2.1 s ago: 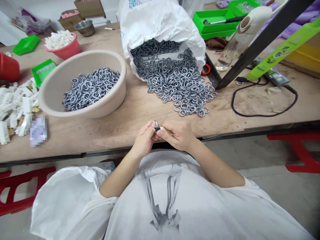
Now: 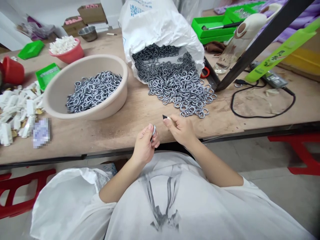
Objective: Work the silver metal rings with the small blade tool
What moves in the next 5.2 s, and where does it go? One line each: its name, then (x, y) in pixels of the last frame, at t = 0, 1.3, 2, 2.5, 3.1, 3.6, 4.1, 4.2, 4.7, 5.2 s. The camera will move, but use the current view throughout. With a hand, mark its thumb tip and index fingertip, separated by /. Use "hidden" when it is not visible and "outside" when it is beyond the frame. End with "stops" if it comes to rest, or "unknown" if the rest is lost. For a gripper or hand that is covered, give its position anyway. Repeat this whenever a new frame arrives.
small blade tool with pale handle: (167, 118) (162, 128) (158, 130) (164, 120) (165, 120) (169, 119) (175, 119) (175, 119) (175, 119) (187, 121)
beige plastic basin of rings: (86, 87) (86, 87) (86, 87) (86, 87) (86, 87) (90, 87) (93, 90) stops
loose pile of silver rings: (182, 89) (182, 89) (182, 89) (182, 89) (182, 89) (182, 89) (183, 91) (182, 92) (178, 95) (177, 94)
left hand: (155, 123)/(154, 136) (160, 126)/(158, 133) (154, 123)/(152, 133) (158, 127)/(154, 140) (109, 77)/(107, 90) (124, 96)/(117, 109) (173, 74)/(165, 68) (171, 77)/(163, 74) (165, 94)/(166, 92) (175, 118)/(172, 122)
right hand: (162, 120)/(167, 128) (157, 134)/(155, 124) (155, 132)/(160, 138) (163, 121)/(171, 129) (164, 122)/(172, 130) (169, 120)/(172, 127) (173, 120)/(177, 127) (173, 120)/(177, 127) (173, 119)/(173, 123) (177, 121)/(174, 116)

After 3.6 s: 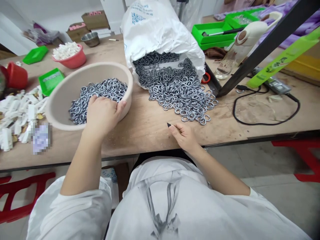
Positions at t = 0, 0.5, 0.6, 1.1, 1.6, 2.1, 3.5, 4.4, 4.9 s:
small blade tool with pale handle: (170, 125) (176, 125) (175, 126) (176, 125) (188, 129) (184, 138) (165, 126) (165, 139) (172, 119)
handful of silver rings: hidden hidden hidden hidden (176, 127) (172, 140) (156, 137) (161, 138) (153, 138)
loose pile of silver rings: (183, 95) (184, 96) (183, 97) (179, 100) stops
left hand: (124, 102)/(117, 115) (174, 79)/(166, 73) (172, 82)/(164, 78) (165, 99)/(167, 97) (176, 126)/(173, 129) (176, 138)/(175, 140) (154, 129)/(159, 136) (163, 136)/(160, 147) (159, 133)/(160, 131)
right hand: (170, 127)/(173, 133) (174, 127)/(178, 133) (174, 127)/(178, 134) (174, 126)/(174, 129) (178, 130)/(175, 123) (173, 141)/(165, 137) (158, 128)/(162, 133) (163, 138)/(171, 145) (167, 121)/(169, 124)

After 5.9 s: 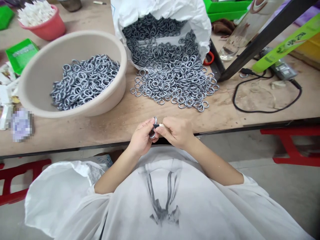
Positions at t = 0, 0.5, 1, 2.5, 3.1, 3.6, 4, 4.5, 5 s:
small blade tool with pale handle: (159, 126) (181, 104) (166, 117) (170, 114) (165, 125) (162, 127) (165, 122) (162, 127) (162, 121)
handful of silver rings: (153, 129) (149, 127) (157, 128) (158, 119) (157, 124) (155, 127) (155, 130) (155, 128) (162, 137)
left hand: (159, 119)/(155, 133) (153, 120)/(155, 120) (161, 115)/(161, 129) (160, 113)/(157, 121) (160, 119)/(154, 129) (158, 122)/(152, 131) (157, 124)/(155, 133) (155, 124)/(153, 133) (160, 130)/(157, 141)
right hand: (157, 122)/(165, 128) (179, 105)/(183, 104) (156, 116)/(159, 123) (161, 113)/(162, 117) (158, 130)/(169, 133) (157, 128)/(162, 127) (157, 125)/(159, 123) (161, 128)/(171, 135) (161, 124)/(170, 133)

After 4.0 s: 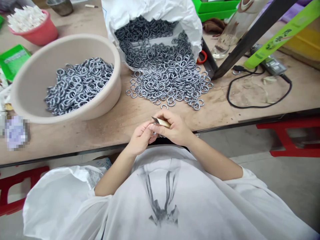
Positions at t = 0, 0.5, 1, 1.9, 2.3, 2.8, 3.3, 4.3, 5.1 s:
small blade tool with pale handle: (162, 122) (159, 127) (159, 121) (164, 120) (163, 106) (167, 107) (166, 114) (171, 104) (157, 123)
handful of silver rings: (153, 131) (153, 129) (159, 137) (143, 135) (149, 126) (148, 123) (153, 124) (150, 131) (150, 127)
left hand: (154, 125)/(153, 134) (152, 124)/(151, 134) (157, 130)/(155, 141) (152, 122)/(146, 128) (150, 113)/(150, 122) (155, 116)/(152, 118) (154, 118)/(154, 127) (155, 123)/(157, 123) (155, 116)/(152, 124)
right hand: (154, 125)/(156, 123) (157, 128)/(168, 134) (157, 124)/(167, 133) (161, 123)/(161, 117) (158, 109)/(157, 112) (155, 110)/(161, 110) (153, 115)/(158, 116) (169, 107)/(172, 105) (156, 123)/(163, 129)

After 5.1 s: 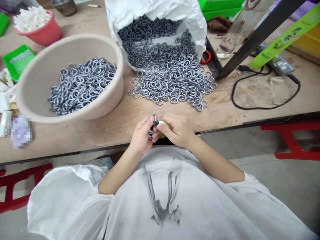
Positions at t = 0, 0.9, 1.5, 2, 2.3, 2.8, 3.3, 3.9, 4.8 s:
small blade tool with pale handle: (159, 123) (176, 100) (168, 115) (164, 127) (175, 100) (170, 109) (163, 125) (174, 99) (164, 125)
handful of silver rings: (153, 128) (148, 129) (156, 128) (155, 133) (153, 135) (157, 126) (154, 129) (151, 131) (155, 131)
left hand: (157, 117)/(154, 125) (154, 120)/(155, 119) (161, 119)/(160, 127) (164, 131)/(159, 137) (160, 127)/(160, 130) (162, 117)/(160, 122) (158, 118)/(155, 126) (157, 122)/(158, 122) (161, 124)/(158, 127)
right hand: (158, 124)/(165, 129) (169, 102)/(172, 104) (159, 116)/(161, 118) (161, 124)/(171, 132) (171, 102)/(175, 100) (163, 111)/(163, 119) (161, 127)/(169, 132) (172, 101)/(176, 100) (163, 127)/(169, 134)

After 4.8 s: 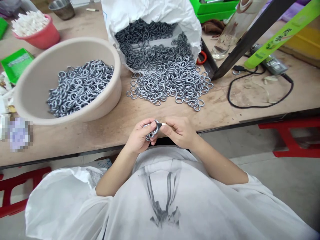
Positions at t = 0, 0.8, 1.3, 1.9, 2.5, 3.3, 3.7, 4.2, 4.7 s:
small blade tool with pale handle: (162, 125) (179, 101) (180, 104) (161, 125) (194, 105) (172, 114) (165, 124) (168, 124) (178, 113)
few silver rings: hidden hidden (168, 109) (157, 122) (160, 122) (163, 122) (160, 122) (161, 123) (159, 126)
right hand: (160, 126)/(167, 134) (175, 104)/(179, 102) (171, 105)/(172, 113) (160, 129)/(164, 134) (192, 107)/(194, 106) (166, 115)/(169, 118) (164, 125)/(170, 131) (166, 126)/(175, 132) (171, 116)/(178, 118)

